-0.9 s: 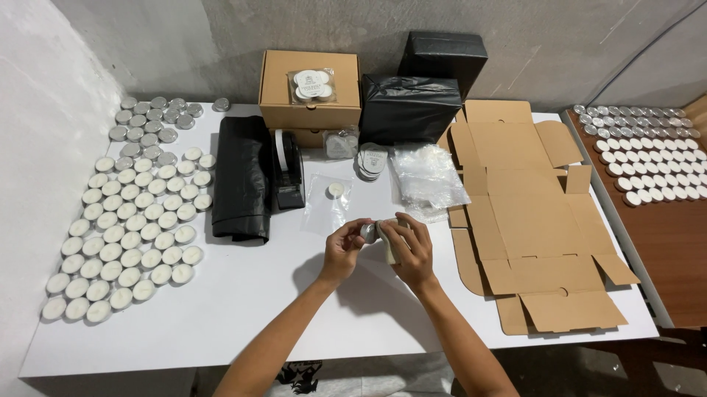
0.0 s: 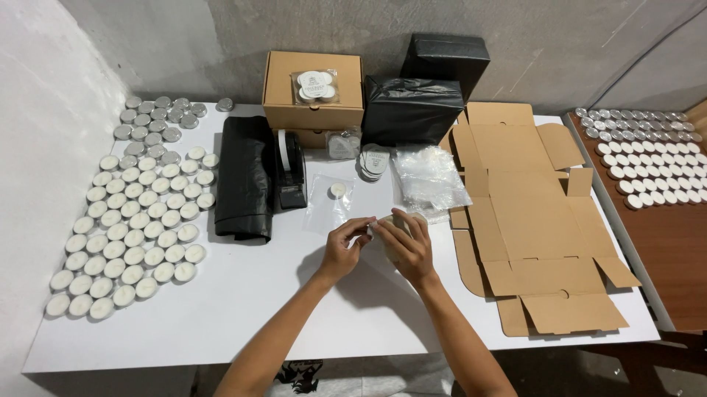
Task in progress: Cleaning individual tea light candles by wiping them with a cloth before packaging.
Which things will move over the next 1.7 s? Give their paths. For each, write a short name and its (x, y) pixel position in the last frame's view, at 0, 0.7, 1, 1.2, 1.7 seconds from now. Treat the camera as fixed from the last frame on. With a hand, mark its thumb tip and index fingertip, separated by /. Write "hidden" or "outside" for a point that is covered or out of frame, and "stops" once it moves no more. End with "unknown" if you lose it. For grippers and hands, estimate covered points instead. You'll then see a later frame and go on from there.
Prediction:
left hand: (372, 236)/(374, 221) (360, 225)/(363, 211) (365, 227)/(366, 210) (370, 232)/(370, 216) (367, 229)/(371, 215)

